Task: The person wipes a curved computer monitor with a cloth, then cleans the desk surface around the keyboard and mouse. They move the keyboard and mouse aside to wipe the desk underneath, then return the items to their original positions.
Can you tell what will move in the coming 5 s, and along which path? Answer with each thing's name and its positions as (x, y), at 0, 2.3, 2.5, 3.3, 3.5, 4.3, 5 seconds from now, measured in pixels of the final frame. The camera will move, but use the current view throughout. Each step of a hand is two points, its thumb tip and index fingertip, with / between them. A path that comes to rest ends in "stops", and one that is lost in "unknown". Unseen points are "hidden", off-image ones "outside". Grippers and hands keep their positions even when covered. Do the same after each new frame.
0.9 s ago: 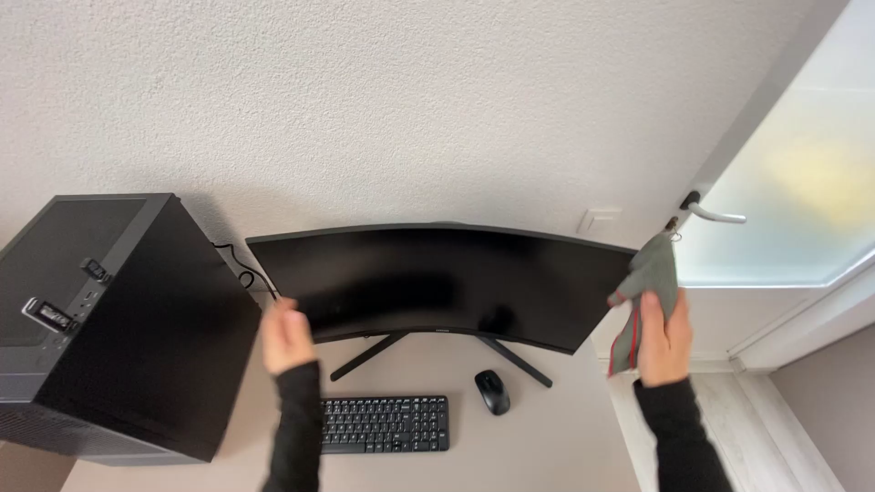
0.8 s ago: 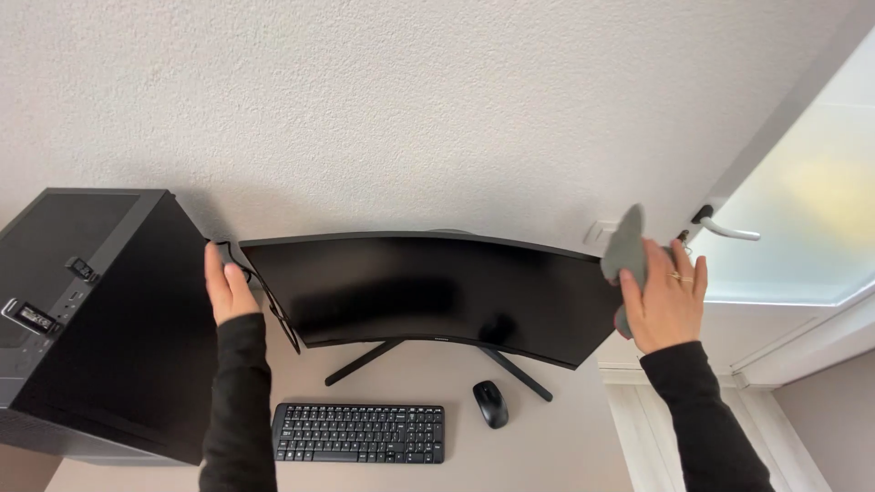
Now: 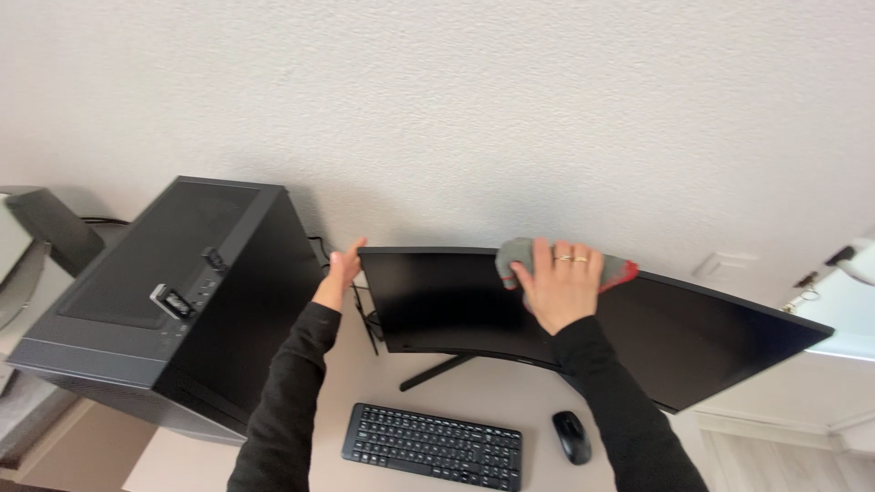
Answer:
gray-green cloth with red trim: (547, 260) (515, 309) (442, 308) (638, 364) (659, 376) (554, 359) (398, 361)
left hand: (338, 240)/(363, 229) (352, 247)/(364, 226) (342, 252)/(367, 217) (367, 259)/(370, 224) (370, 264)/(367, 227) (349, 248)/(368, 214) (350, 283)/(375, 237)
right hand: (512, 265)/(541, 242) (480, 312)/(504, 296) (415, 322)/(412, 301) (621, 379)/(605, 359) (639, 391)/(643, 369) (531, 355)/(568, 353) (395, 395)/(399, 356)

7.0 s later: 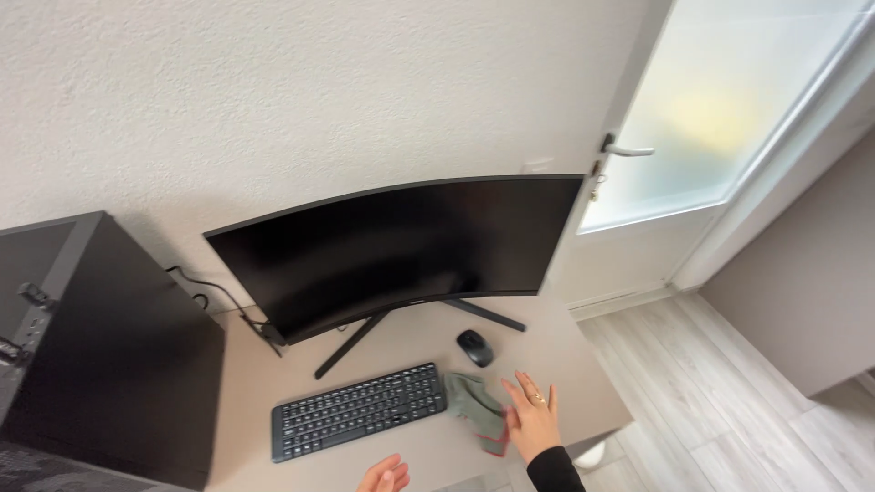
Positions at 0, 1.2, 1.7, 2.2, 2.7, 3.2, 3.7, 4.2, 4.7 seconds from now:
white cloth: hidden outside outside outside outside (700, 457) (449, 380) (299, 263) (285, 239)
right hand: (515, 408)/(504, 384) outside outside outside outside (711, 381)/(704, 376) (437, 371)/(446, 319) (295, 267)/(271, 219) (240, 229)/(222, 216)

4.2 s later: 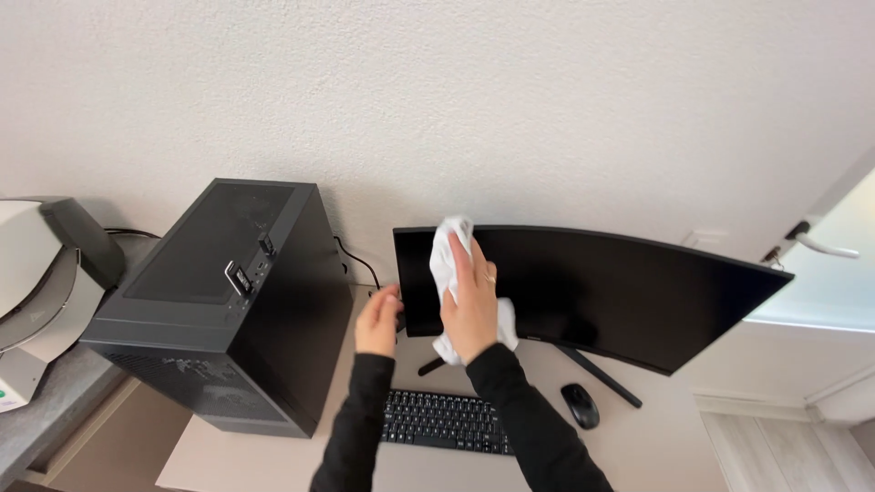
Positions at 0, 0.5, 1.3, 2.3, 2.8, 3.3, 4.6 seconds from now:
white cloth: (458, 280) (443, 251) (661, 287) (561, 269) (427, 262) (577, 272) (509, 284)
left hand: (391, 297)/(395, 286) (391, 229)/(393, 232) (398, 223)/(392, 224) (391, 226)/(396, 217) (384, 230)/(389, 223) (395, 222)/(402, 215) (388, 230)/(402, 225)
right hand: (451, 282)/(451, 236) (410, 232)/(400, 217) (659, 254)/(671, 231) (531, 252)/(554, 228) (402, 265)/(388, 247) (571, 264)/(556, 250) (490, 284)/(497, 258)

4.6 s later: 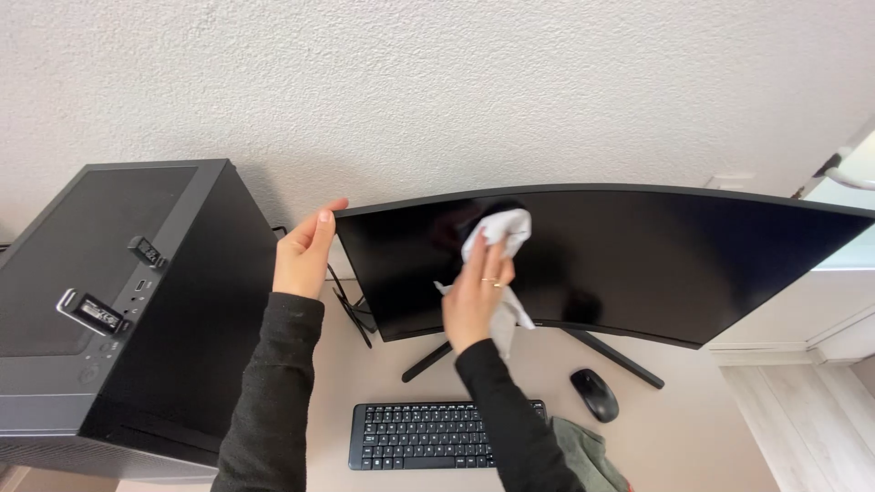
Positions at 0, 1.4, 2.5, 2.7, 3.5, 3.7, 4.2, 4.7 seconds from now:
white cloth: (498, 267) (722, 298) (408, 263) (406, 297) (379, 262) (388, 266) (639, 279) (725, 325)
left hand: (327, 212)/(347, 203) (358, 342)/(371, 334) (351, 349)/(385, 338) (353, 349)/(383, 337) (354, 341)/(386, 331) (353, 342)/(383, 332) (354, 339)/(374, 334) (349, 341)/(377, 335)
right hand: (473, 268)/(479, 235) (716, 322)/(719, 292) (396, 261)/(356, 245) (373, 297)/(354, 286) (361, 263)/(339, 253) (375, 268)/(350, 250) (638, 284)/(629, 261) (719, 335)/(755, 305)

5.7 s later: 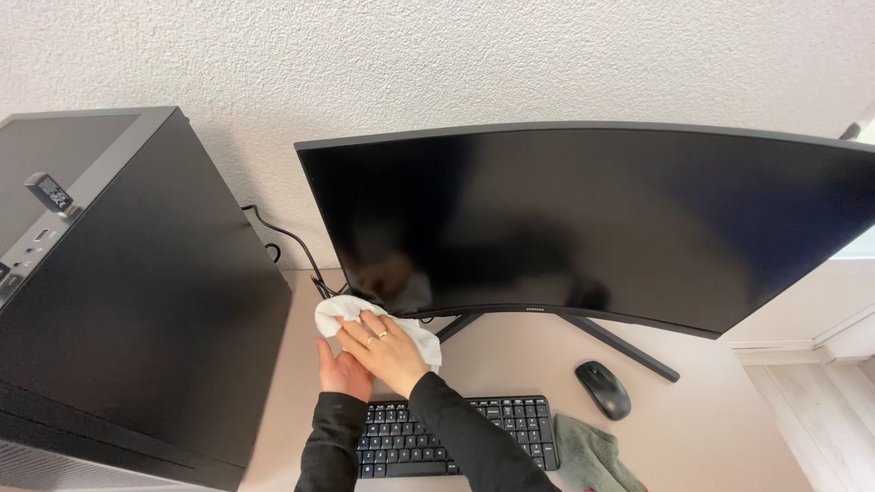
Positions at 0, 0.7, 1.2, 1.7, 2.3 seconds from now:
white cloth: (375, 325) (563, 308) (692, 321) (681, 318) (501, 304)
right hand: (359, 332)/(339, 323) (566, 319)/(554, 308) (698, 341)/(686, 310) (660, 321)/(694, 302) (486, 321)/(497, 297)

